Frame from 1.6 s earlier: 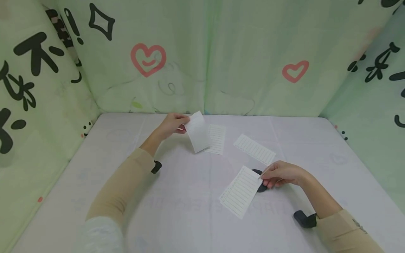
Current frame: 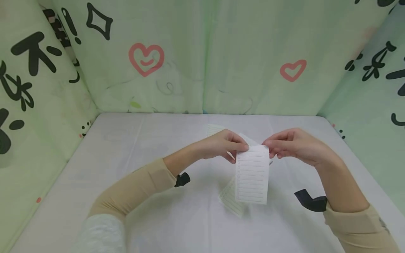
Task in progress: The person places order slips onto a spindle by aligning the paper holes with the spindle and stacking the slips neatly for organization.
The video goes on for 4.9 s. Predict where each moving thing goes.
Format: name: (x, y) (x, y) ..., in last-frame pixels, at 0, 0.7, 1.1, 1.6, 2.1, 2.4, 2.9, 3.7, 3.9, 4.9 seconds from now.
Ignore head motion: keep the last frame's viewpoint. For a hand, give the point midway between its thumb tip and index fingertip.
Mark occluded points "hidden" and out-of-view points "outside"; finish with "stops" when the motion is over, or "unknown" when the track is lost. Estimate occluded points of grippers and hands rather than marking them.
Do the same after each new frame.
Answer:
white lined order slip: (252, 174) (252, 174) (250, 170) (251, 175) (251, 177) (251, 177) (252, 177) (242, 187) (242, 188) (241, 190)
left hand: (252, 151) (249, 165) (243, 177) (239, 183) (240, 185) (240, 185) (240, 184) (232, 191) (231, 191) (228, 191)
right hand: (269, 146) (270, 149) (276, 150) (276, 157) (276, 160) (276, 161) (276, 162) (266, 175) stops

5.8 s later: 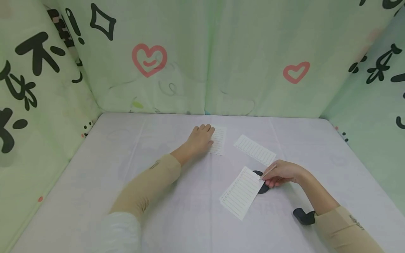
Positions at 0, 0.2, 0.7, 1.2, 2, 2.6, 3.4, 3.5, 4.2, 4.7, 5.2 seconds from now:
white lined order slip: (217, 141) (217, 141) (217, 141) (217, 140) (216, 140) (217, 141) (214, 139) (215, 140) (221, 143) (229, 153) (240, 161)
left hand: (218, 137) (219, 131) (220, 127) (220, 129) (222, 128) (219, 127) (213, 129) (214, 130) (219, 134) (228, 142) (240, 147)
right hand: (266, 179) (266, 179) (266, 179) (265, 179) (266, 179) (265, 179) (265, 179) (266, 179) (266, 179) (266, 179) (270, 172)

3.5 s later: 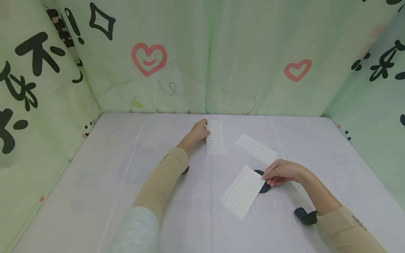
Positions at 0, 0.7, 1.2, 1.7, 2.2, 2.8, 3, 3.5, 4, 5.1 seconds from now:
white lined order slip: (215, 139) (221, 142) (230, 153) (241, 160) (259, 169) (260, 176) (260, 176) (258, 180) (258, 177) (257, 175)
left hand: (215, 129) (220, 133) (229, 142) (240, 147) (257, 153) (258, 167) (253, 179) (247, 187) (247, 184) (247, 181)
right hand: (267, 178) (267, 178) (267, 178) (271, 171) (285, 148) (283, 156) (282, 157) (282, 160) (283, 160) (279, 159)

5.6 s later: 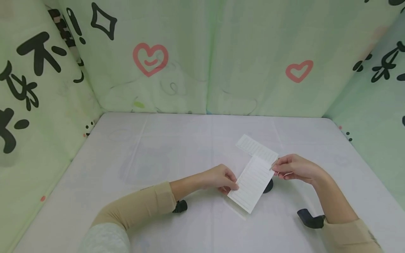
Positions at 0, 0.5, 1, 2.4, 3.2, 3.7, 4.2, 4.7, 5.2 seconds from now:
white lined order slip: (251, 183) (247, 189) (246, 191) stops
left hand: (241, 187) (237, 192) (234, 192) (233, 161) (247, 138) (249, 139) (251, 139) (252, 138) (246, 136)
right hand: (276, 169) (270, 177) stops

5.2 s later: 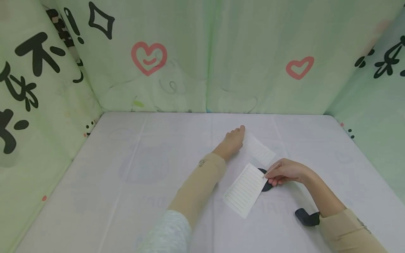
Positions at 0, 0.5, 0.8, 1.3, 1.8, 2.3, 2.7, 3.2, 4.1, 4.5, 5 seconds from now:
white lined order slip: (258, 148) (246, 138) (244, 135) (243, 133) (244, 146) (248, 157) (254, 168) (271, 186) (270, 192) (263, 176) (257, 169)
left hand: (247, 135) (235, 130) (232, 128) (229, 127) (229, 135) (234, 141) (241, 147) (259, 157) (264, 164) (256, 180) (246, 173)
right hand: (269, 177) (269, 177) (269, 177) (269, 177) (269, 178) (270, 178) (277, 168) (290, 150) (281, 161) (284, 153) (285, 152)

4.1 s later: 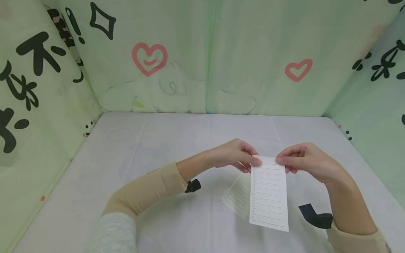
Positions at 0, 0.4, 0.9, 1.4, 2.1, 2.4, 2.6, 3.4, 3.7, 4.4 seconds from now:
white lined order slip: (269, 193) (262, 177) (256, 170) (255, 171) (257, 177) (257, 177) (258, 176) (249, 186) (246, 188) (245, 191)
left hand: (263, 165) (255, 181) (245, 173) (243, 175) (244, 183) (245, 183) (245, 183) (238, 190) (236, 191) (234, 193)
right hand: (280, 161) (283, 153) (285, 153) (285, 157) (283, 160) (283, 162) (283, 162) (273, 172) (270, 175) (268, 177)

